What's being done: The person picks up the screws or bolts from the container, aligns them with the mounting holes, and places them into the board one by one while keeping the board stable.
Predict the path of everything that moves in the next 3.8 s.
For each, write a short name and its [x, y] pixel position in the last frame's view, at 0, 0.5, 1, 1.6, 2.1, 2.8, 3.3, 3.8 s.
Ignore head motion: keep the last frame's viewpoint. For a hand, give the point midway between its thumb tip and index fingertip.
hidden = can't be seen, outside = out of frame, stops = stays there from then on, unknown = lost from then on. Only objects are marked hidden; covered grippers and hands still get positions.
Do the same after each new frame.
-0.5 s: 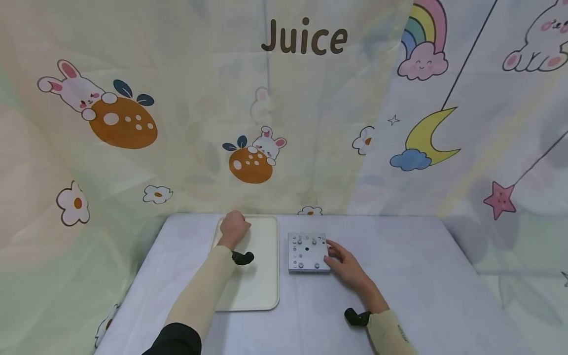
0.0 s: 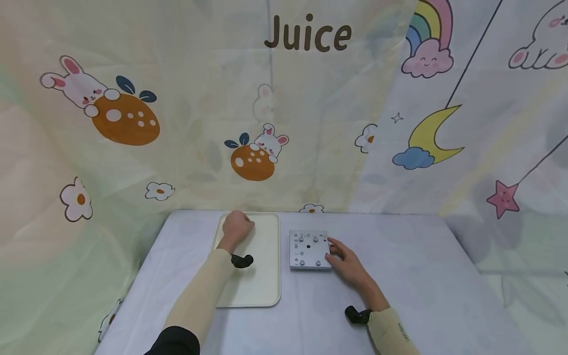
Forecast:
small silver screw: hidden [260, 219] [276, 222] [305, 224] [319, 228] [323, 231] stops
left hand: [248, 228] [260, 223] [276, 224] [306, 225] [320, 228] [326, 230] [326, 231] [311, 222]

